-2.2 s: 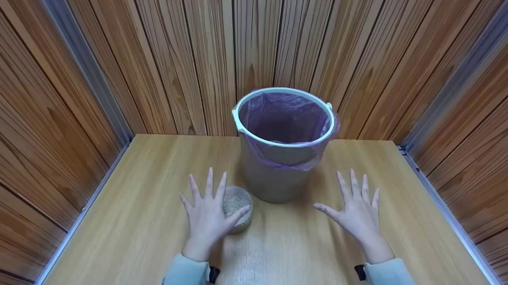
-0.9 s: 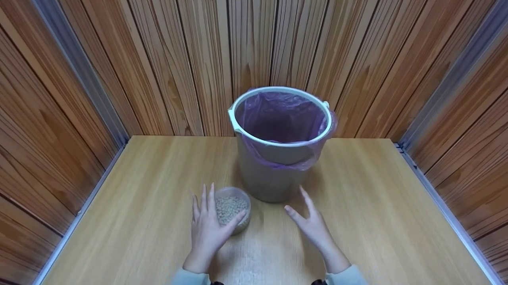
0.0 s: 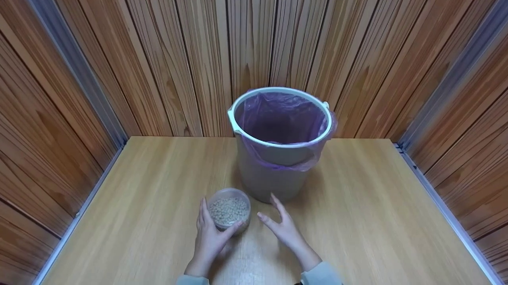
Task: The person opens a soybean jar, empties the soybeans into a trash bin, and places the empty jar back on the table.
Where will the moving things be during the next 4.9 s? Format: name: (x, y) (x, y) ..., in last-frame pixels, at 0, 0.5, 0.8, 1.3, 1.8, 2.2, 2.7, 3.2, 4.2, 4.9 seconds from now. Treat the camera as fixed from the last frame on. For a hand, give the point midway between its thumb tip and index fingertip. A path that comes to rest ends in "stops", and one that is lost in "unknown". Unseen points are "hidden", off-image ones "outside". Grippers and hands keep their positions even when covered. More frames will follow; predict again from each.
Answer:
clear plastic soybean jar: (230, 211) (230, 211) (230, 211) (229, 211) (233, 210) (235, 207) (243, 207) (255, 210) (271, 219) (283, 227)
round translucent plastic lid: (229, 207) (229, 207) (229, 207) (229, 207) (232, 206) (234, 204) (243, 204) (255, 206) (271, 216) (284, 223)
left hand: (225, 210) (226, 211) (226, 214) (227, 215) (230, 216) (232, 213) (240, 212) (253, 214) (270, 221) (284, 227)
right hand: (270, 204) (256, 205) (251, 206) (247, 209) (250, 209) (254, 205) (262, 206) (276, 211) (286, 218) (296, 225)

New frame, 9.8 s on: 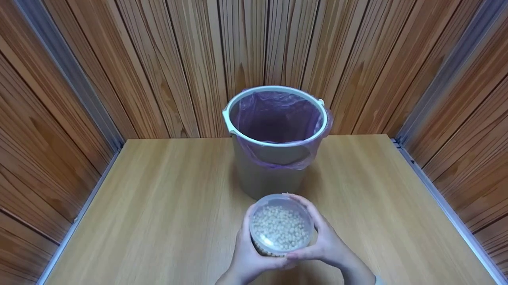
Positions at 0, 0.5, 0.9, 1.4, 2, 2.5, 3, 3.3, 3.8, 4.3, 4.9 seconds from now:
clear plastic soybean jar: (280, 228) (282, 234) (282, 237) (269, 225) (250, 195) (242, 163) (241, 146) (242, 135) (247, 123) (253, 115) (258, 110)
round translucent plastic lid: (281, 223) (284, 229) (289, 220) (308, 211) (324, 211) (325, 218) (324, 230) stops
left hand: (281, 228) (283, 232) (283, 232) (269, 225) (250, 197) (241, 164) (240, 147) (241, 134) (247, 119) (254, 112) (261, 106)
right hand: (293, 224) (297, 225) (302, 219) (319, 211) (335, 214) (336, 219) (334, 227) (333, 234) (335, 234) (343, 173) (332, 115)

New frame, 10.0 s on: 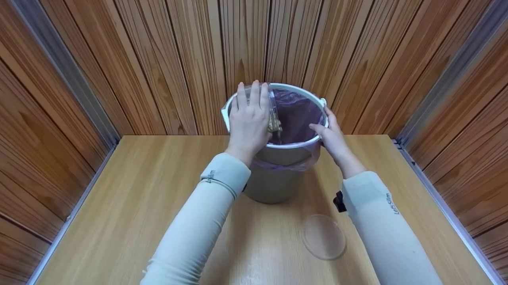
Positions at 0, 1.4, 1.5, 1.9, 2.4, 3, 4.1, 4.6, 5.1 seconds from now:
left hand: (272, 111) (272, 105) (272, 104) (272, 99) (273, 98) (275, 96) stops

